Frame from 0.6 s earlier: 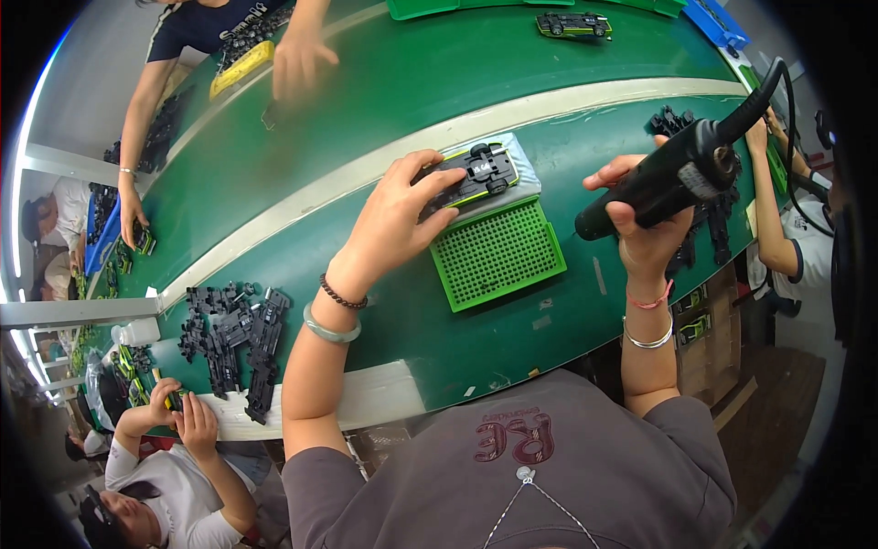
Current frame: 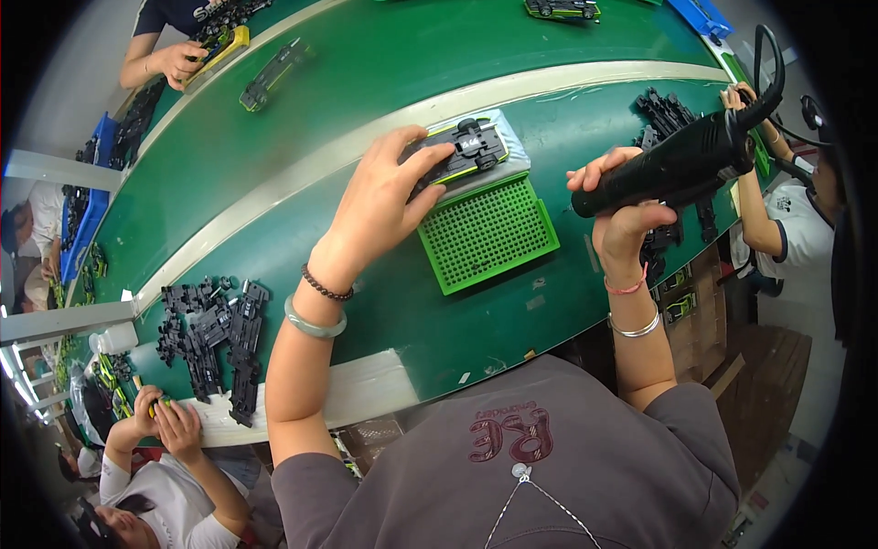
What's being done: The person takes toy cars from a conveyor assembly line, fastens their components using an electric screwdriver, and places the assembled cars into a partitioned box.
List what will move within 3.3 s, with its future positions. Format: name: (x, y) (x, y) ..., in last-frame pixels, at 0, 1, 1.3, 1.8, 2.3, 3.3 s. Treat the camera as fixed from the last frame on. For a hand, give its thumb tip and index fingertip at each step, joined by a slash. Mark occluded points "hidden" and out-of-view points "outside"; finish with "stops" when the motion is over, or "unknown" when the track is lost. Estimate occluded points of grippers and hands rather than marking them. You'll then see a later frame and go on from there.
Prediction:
black electric screwdriver: (664, 165) (713, 191) (702, 174) (700, 169) (612, 35) (543, 30)
left hand: (438, 190)/(448, 148) (495, 217)/(491, 207) (497, 213)/(489, 180) (497, 213)/(492, 187) (444, 193)/(446, 150) (442, 194)/(448, 153)
right hand: (677, 231)/(610, 161) (753, 283)/(676, 156) (755, 270)/(654, 150) (743, 258)/(634, 144) (655, 96)/(531, 55) (569, 55)/(491, 71)

